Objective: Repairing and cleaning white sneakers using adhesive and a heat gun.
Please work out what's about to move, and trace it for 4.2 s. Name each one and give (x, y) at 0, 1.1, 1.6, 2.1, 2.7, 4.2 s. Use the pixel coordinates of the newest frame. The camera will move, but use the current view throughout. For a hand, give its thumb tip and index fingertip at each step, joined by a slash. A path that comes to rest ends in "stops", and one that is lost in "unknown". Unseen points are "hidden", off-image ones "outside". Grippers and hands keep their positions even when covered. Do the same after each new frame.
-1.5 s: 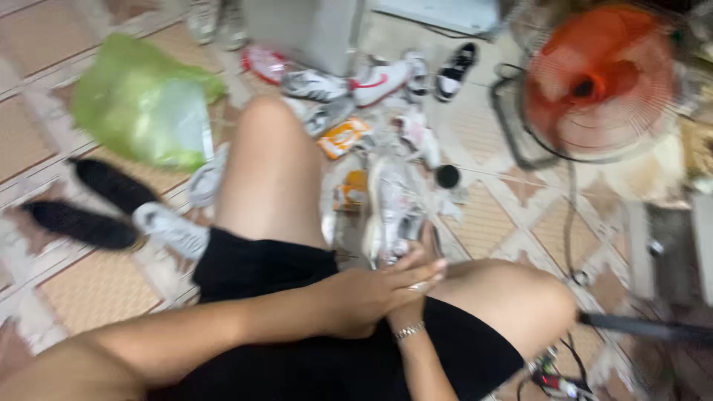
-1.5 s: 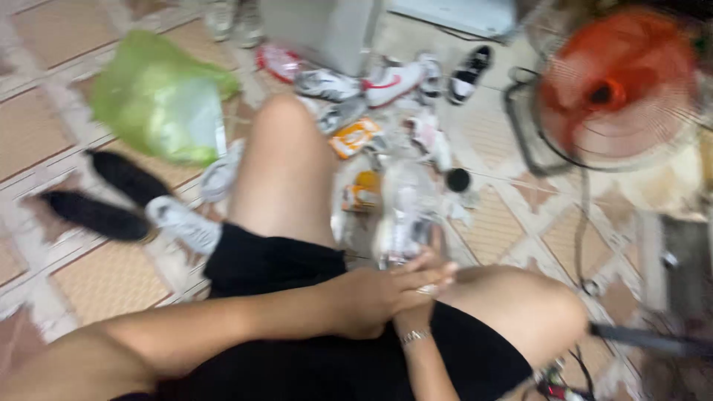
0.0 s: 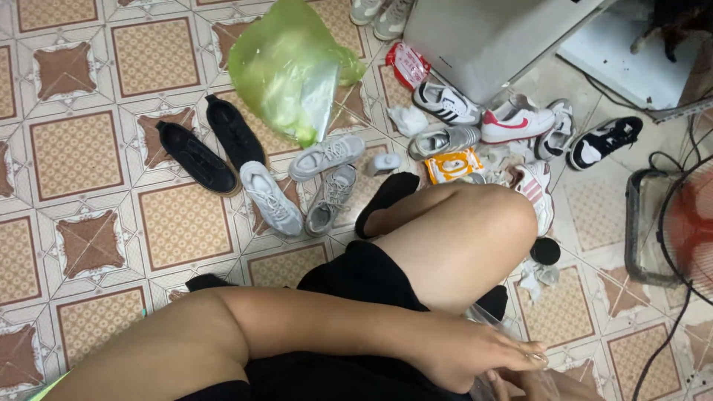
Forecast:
clear plastic bag: (507, 351) (468, 322) hidden hidden outside outside
gray and white sneaker with dark sole: hidden (478, 307) hidden hidden outside hidden
gray and white laced sneaker: (330, 200) hidden (335, 211) (339, 231) (536, 381) outside
left hand: (476, 371)/(542, 370) (412, 332)/(468, 339) (310, 259)/(321, 245) (333, 255)/(334, 221) outside outside

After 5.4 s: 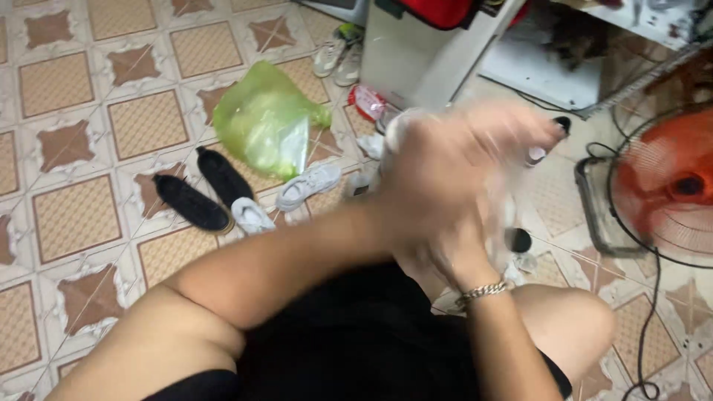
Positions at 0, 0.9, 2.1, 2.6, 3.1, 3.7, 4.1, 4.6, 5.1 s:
clear plastic bag: (446, 223) (263, 136) (287, 125) stops
gray and white sneaker with dark sole: hidden (256, 117) (281, 114) stops
gray and white laced sneaker: hidden (283, 130) (306, 109) stops
large white cotton wad: (371, 146) (371, 146) (358, 168) (416, 153) (443, 238) (448, 233) (362, 138) (353, 141) (353, 141)
small white cotton piece: hidden hidden hidden hidden hidden (548, 255) (543, 257) (522, 255) (507, 187)
translucent plastic bottle: (359, 185) (359, 185) (359, 185) (359, 185) (359, 185) (359, 185) (359, 185) (368, 163) (495, 112)
left hand: (503, 165)/(544, 150) (239, 153)/(245, 151) (358, 175)/(343, 166) (402, 159)/(404, 147) (445, 254)/(468, 214) (453, 238)/(459, 216) (363, 158)/(337, 136) (363, 184)/(353, 173) (462, 148)/(454, 121)
right hand: (431, 208)/(454, 170) (601, 368)/(592, 362) outside (490, 273)/(497, 257) (461, 230)/(462, 230) (578, 253)/(577, 249) (538, 261)/(553, 249) (524, 252)/(533, 243) (519, 201)/(525, 183)

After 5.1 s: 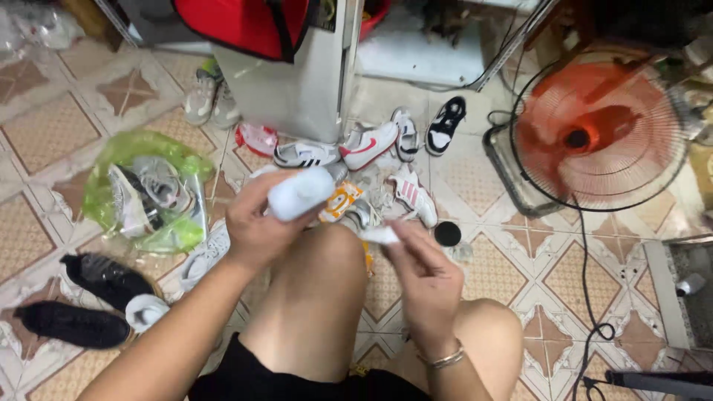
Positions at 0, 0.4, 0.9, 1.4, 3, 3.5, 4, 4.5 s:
small white cotton piece: (380, 235) (385, 250) (381, 251) (370, 252) (565, 288) (509, 358) (488, 383) (479, 372)
translucent plastic bottle: (299, 194) (324, 290) (293, 277) (279, 247) (262, 254) stops
all-white sneaker: (205, 256) (205, 256) hidden hidden (164, 253) (306, 279) (394, 381) outside
left hand: (318, 206)/(295, 180) (332, 241)/(326, 220) (308, 244)/(337, 226) (306, 246)/(328, 229) (161, 269)/(148, 261) (267, 274)/(261, 251) (377, 350)/(368, 327) (378, 377)/(361, 358)
right hand: (396, 249)/(397, 223) (377, 268)/(405, 232) (372, 269)/(401, 232) (363, 270)/(388, 231) (597, 278)/(579, 274) (507, 367)/(523, 349) (485, 391)/(497, 379) (481, 379)/(480, 372)

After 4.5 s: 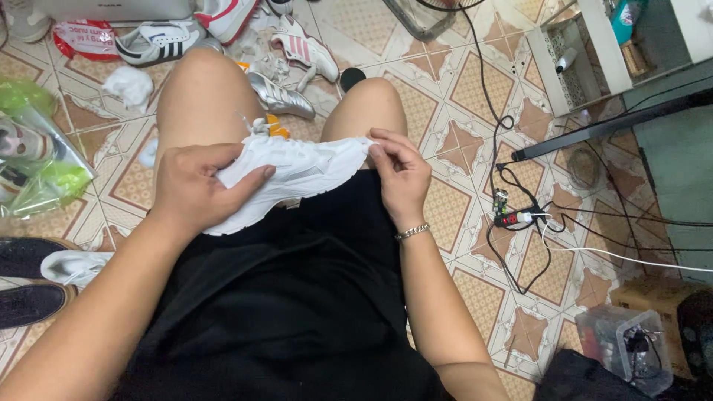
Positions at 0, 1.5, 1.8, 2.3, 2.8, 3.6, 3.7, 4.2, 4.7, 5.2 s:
small white cotton piece: (371, 144) (372, 149) (365, 155) (362, 149) (283, 174) (358, 158) (366, 168) (393, 194) (458, 191) (493, 180)
all-white sneaker: (290, 176) (291, 171) (288, 172) (283, 172) (288, 193) (308, 195) (321, 195) (354, 180) (409, 170) (440, 179)
left hand: (268, 169)/(248, 164) (269, 165)/(246, 167) (269, 161)/(253, 160) (213, 140)/(236, 144) (217, 150)/(244, 164) (224, 136)/(269, 148) (239, 133)/(283, 146) (286, 103)/(324, 126) (363, 165)/(382, 120) (444, 218)/(473, 127)
right hand: (373, 148)/(372, 144) (364, 154)/(364, 155) (359, 160)/(360, 158) (361, 154)/(364, 154) (290, 171)/(299, 168) (360, 162)/(362, 161) (369, 170)/(370, 168) (394, 196)/(395, 197) (466, 198)/(457, 192) (501, 184)/(499, 181)

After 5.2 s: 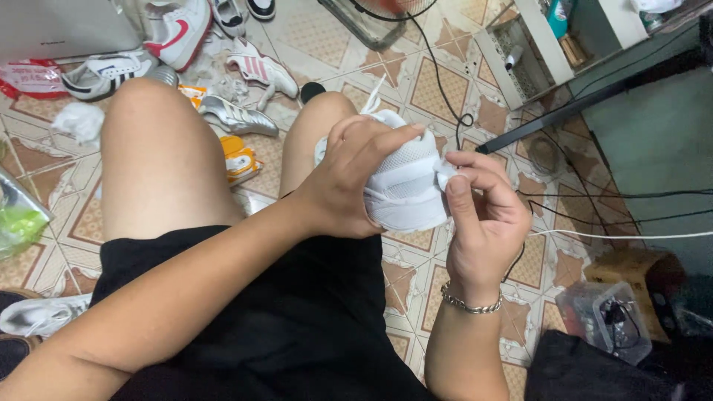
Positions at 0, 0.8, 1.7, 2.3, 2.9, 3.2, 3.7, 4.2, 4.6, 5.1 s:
small white cotton piece: (447, 175) (378, 170) (349, 179) (342, 183) (346, 182) (347, 181) (341, 187) (350, 177) (360, 162) (335, 197)
all-white sneaker: (396, 178) (273, 184) (252, 186) (251, 184) (251, 185) (251, 185) (250, 186) (262, 181) (278, 174) (288, 198)
left hand: (406, 215)/(418, 126) (338, 200)/(347, 122) (323, 198)/(331, 131) (321, 199)/(329, 132) (323, 200)/(329, 133) (322, 199)/(327, 133) (322, 198)/(328, 132) (315, 221)/(303, 118) (240, 222)/(230, 165) (268, 241)/(262, 198)
right hand: (454, 179)/(452, 175) (376, 171)/(378, 171) (347, 177)/(349, 180) (345, 178)/(348, 180) (347, 177)/(351, 178) (348, 176)/(350, 178) (349, 181)/(350, 182) (346, 177)/(350, 178) (359, 166)/(362, 165) (335, 195)/(342, 192)

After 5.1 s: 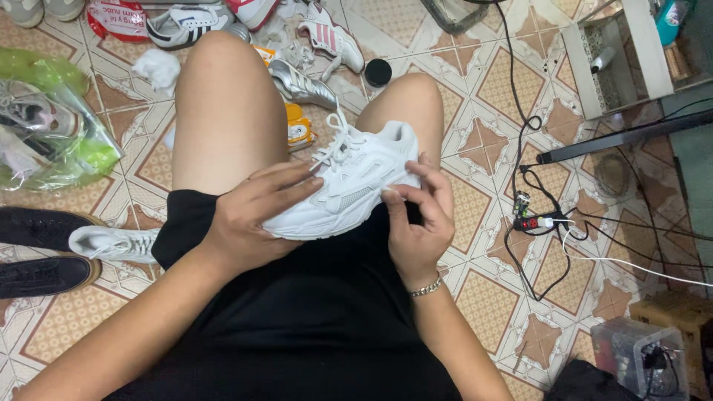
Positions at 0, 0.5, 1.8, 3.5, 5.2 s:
small white cotton piece: (387, 190) (417, 180) (380, 198) hidden hidden
all-white sneaker: (343, 184) (353, 184) (356, 163) (307, 121) outside
left hand: (316, 222)/(320, 180) (315, 235)/(335, 184) (319, 214)/(332, 170) unknown
right hand: (387, 189)/(394, 187) (413, 182)/(417, 181) (382, 202)/(390, 197) (360, 149)/(368, 131) outside

